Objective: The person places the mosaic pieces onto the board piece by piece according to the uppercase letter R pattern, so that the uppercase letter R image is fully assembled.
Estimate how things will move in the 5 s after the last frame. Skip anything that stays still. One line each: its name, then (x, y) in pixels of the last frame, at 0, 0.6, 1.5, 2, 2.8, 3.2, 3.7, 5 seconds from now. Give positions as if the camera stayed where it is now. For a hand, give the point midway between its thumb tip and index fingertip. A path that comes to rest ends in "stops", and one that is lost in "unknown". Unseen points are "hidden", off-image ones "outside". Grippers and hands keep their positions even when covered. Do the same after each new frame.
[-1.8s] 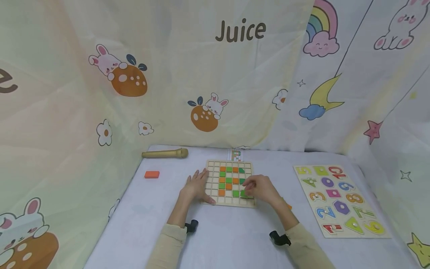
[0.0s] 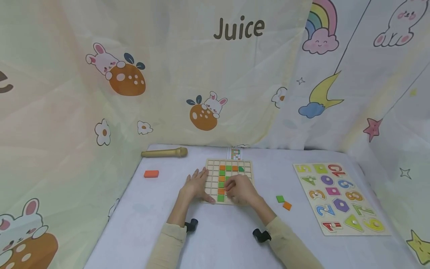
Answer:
green square mosaic tile: (280, 199) (280, 199) (279, 198) (268, 189) (252, 175) (243, 175) stops
right hand: (228, 192) (258, 183) (282, 199) (274, 190) (254, 172) (245, 170) (243, 171) (274, 178)

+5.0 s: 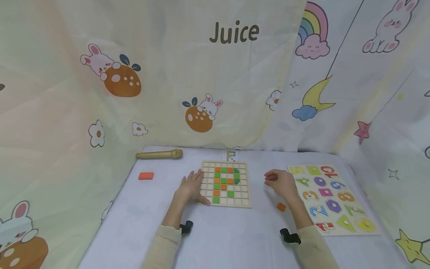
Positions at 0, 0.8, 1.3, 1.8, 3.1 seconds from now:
orange square mosaic tile: (281, 207) (280, 207) (277, 206) (272, 204) (239, 199)
right hand: (268, 180) (286, 210) (280, 206) (274, 202) (240, 195)

